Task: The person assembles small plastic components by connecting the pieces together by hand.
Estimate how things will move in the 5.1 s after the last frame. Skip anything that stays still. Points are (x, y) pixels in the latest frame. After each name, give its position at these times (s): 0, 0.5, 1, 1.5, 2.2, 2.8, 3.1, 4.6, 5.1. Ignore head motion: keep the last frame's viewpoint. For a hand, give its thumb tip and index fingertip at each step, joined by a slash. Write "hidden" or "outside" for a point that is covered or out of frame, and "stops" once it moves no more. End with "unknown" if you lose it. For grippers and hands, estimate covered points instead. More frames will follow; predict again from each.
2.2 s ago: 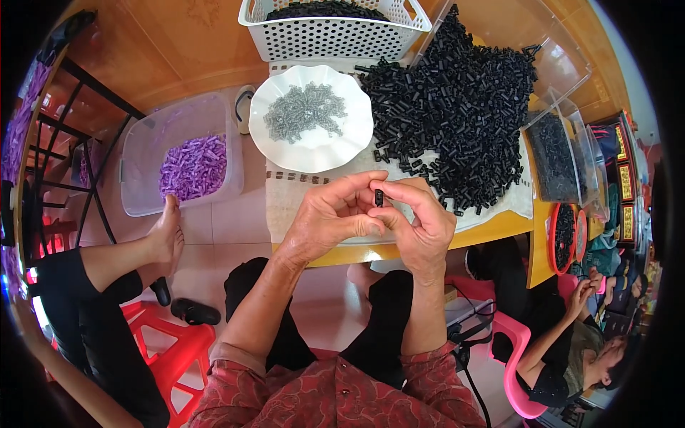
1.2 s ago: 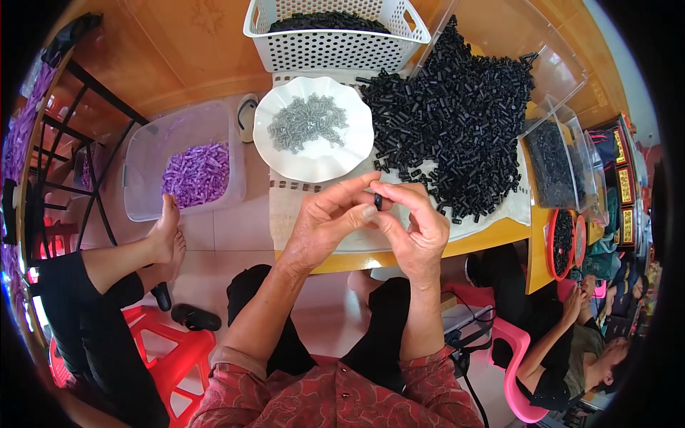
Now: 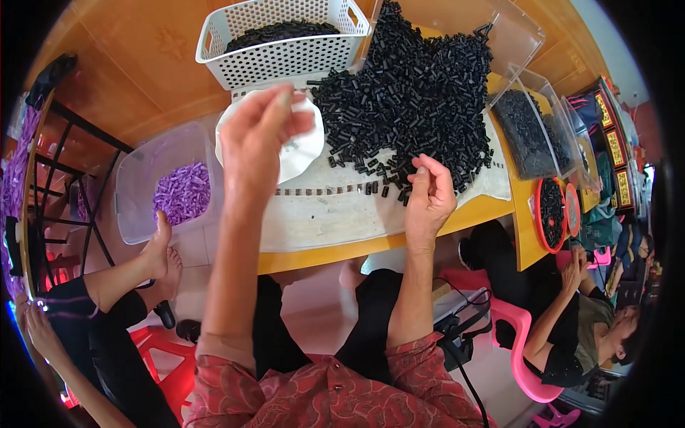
black plastic shell piece: (368, 189) (368, 189) (356, 190) (331, 196) (291, 179) (299, 183) (310, 185) (314, 188) (317, 191)
left hand: (283, 94)/(290, 88) (316, 186)/(322, 178) (324, 198)/(328, 186) (324, 203)/(329, 180) (278, 181)/(285, 164) (285, 184)/(294, 167) (294, 188)/(301, 169) (302, 190)/(310, 175) (305, 190)/(313, 178)
right hand: (422, 169)/(422, 159) (377, 196)/(377, 182) (362, 201)/(363, 186) (354, 203)/(352, 178) (354, 190)/(353, 184) (329, 202)/(332, 198) (329, 194)/(334, 192) (392, 178)/(392, 172) (388, 179)/(388, 173)

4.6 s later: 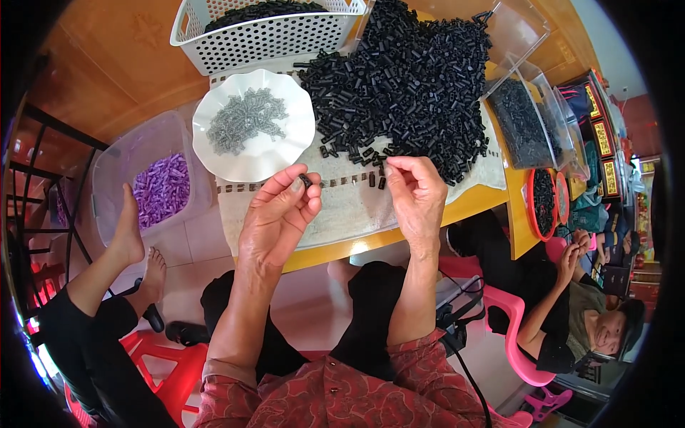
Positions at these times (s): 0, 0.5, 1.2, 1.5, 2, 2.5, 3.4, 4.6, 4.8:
black plastic shell piece: hidden hidden (378, 172) (363, 171) (333, 183) (329, 187) (321, 191) stops
right hand: (391, 169)/(391, 162) (386, 170)/(386, 163) (368, 166)/(375, 162) (368, 170)/(365, 163) (341, 191)/(336, 176) (332, 196)/(335, 175) (328, 203)/(329, 191) stops

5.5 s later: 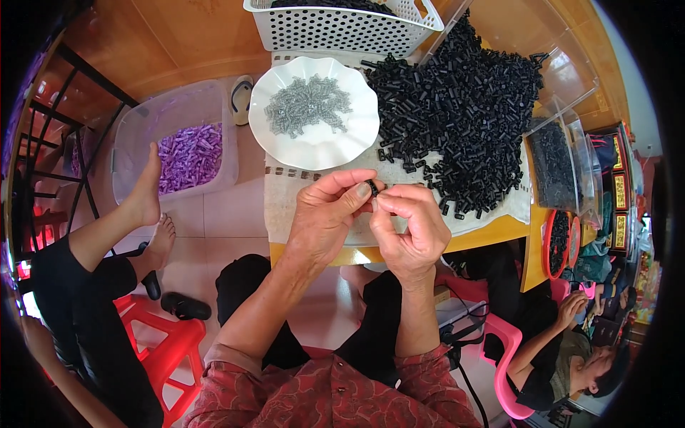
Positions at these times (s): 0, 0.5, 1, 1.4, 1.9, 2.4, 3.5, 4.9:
black plastic shell piece: (371, 187) (370, 187) (374, 194) (372, 199) (385, 201) (383, 197) hidden hidden
black plastic shell piece: (375, 192) (373, 196) (375, 200) (373, 202) (385, 203) (383, 199) hidden hidden
left hand: (362, 189)/(370, 172) (358, 185)/(369, 169) (367, 190)/(377, 171) (371, 196)/(376, 170) (379, 225)/(386, 178) (380, 218)/(386, 172) (363, 53)/(359, 46) (356, 187)/(357, 172)
right hand: (381, 200)/(387, 201) (373, 202)/(389, 190) (370, 211)/(383, 175) (369, 212)/(383, 183) (378, 214)/(394, 191) (379, 208)/(393, 185) (449, 177)/(451, 170) (421, 198)/(426, 188)

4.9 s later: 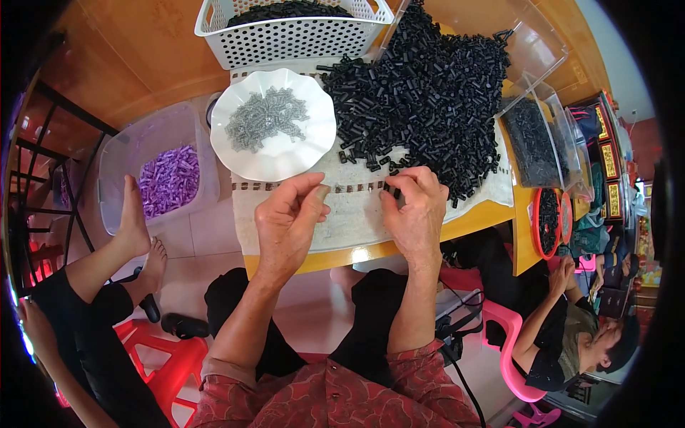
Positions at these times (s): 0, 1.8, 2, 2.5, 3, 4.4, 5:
black plastic shell piece: (387, 188) (346, 195) (340, 196) (344, 195) (341, 201) (304, 182) (320, 190)
left hand: (321, 191)/(320, 177) (331, 196)/(343, 186) (328, 194)/(344, 188) (331, 196)/(343, 184) (337, 208)/(342, 187) (301, 188)/(307, 169) (317, 196)/(324, 180)
right hand: (392, 194)/(395, 184) (355, 203)/(357, 195) (353, 204)/(354, 197) (351, 203)/(353, 193) (354, 204)/(351, 192) (358, 190)/(358, 183) (355, 177)/(360, 176)

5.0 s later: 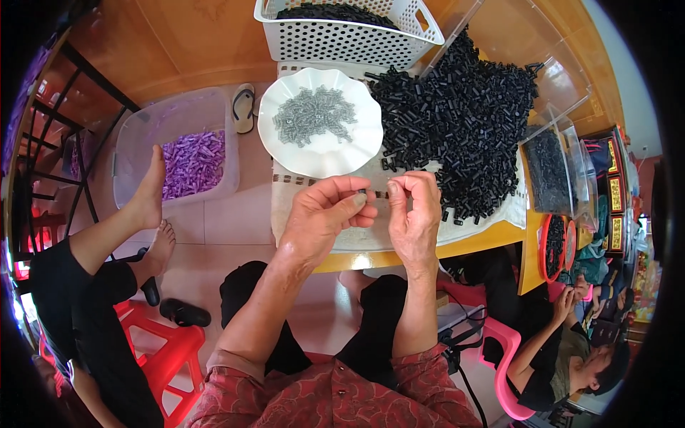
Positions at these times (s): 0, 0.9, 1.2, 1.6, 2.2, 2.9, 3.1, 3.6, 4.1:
black plastic shell piece: (362, 193) (348, 180) (353, 183) (360, 187) (358, 185) (369, 200) (372, 198) (360, 187) (362, 188)
black plastic shell piece: hidden hidden hidden hidden hidden (428, 188) (425, 186) (397, 192) (391, 195)
left hand: (358, 198)/(366, 184) (338, 183)/(348, 166) (344, 187)/(354, 169) (350, 191)/(358, 172) (345, 189)/(358, 173) (360, 198)/(371, 188) (362, 197)/(372, 186) (349, 190)/(358, 172) (348, 189)/(358, 172)
right hand: (395, 184)/(400, 184) (378, 191)/(381, 190) (368, 195)/(373, 193) (370, 195)/(377, 194) (363, 197)/(377, 195) (424, 189)/(431, 185) (420, 190)/(425, 182) (396, 202)/(401, 183) (392, 202)/(395, 187)

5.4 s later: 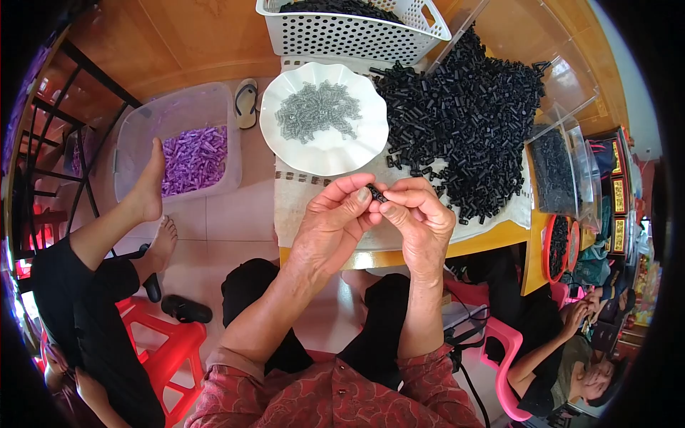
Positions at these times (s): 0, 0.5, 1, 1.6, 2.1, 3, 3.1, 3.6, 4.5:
black plastic shell piece: (374, 192) (372, 192) (376, 201) (387, 199) (387, 202) hidden hidden hidden hidden
left hand: (359, 192)/(369, 177) (360, 194)/(367, 177) (367, 198)/(375, 180) (383, 222)/(385, 176) (382, 225)/(384, 182) outside outside (375, 170)/(378, 159) (387, 202)/(392, 192)
right hand: (385, 204)/(388, 196) (378, 204)/(384, 198) (370, 217)/(386, 185) (380, 218)/(394, 185) (379, 217)/(394, 190) (442, 180)/(448, 168) (448, 181)/(454, 169) (455, 187)/(459, 178) (409, 214)/(414, 195)

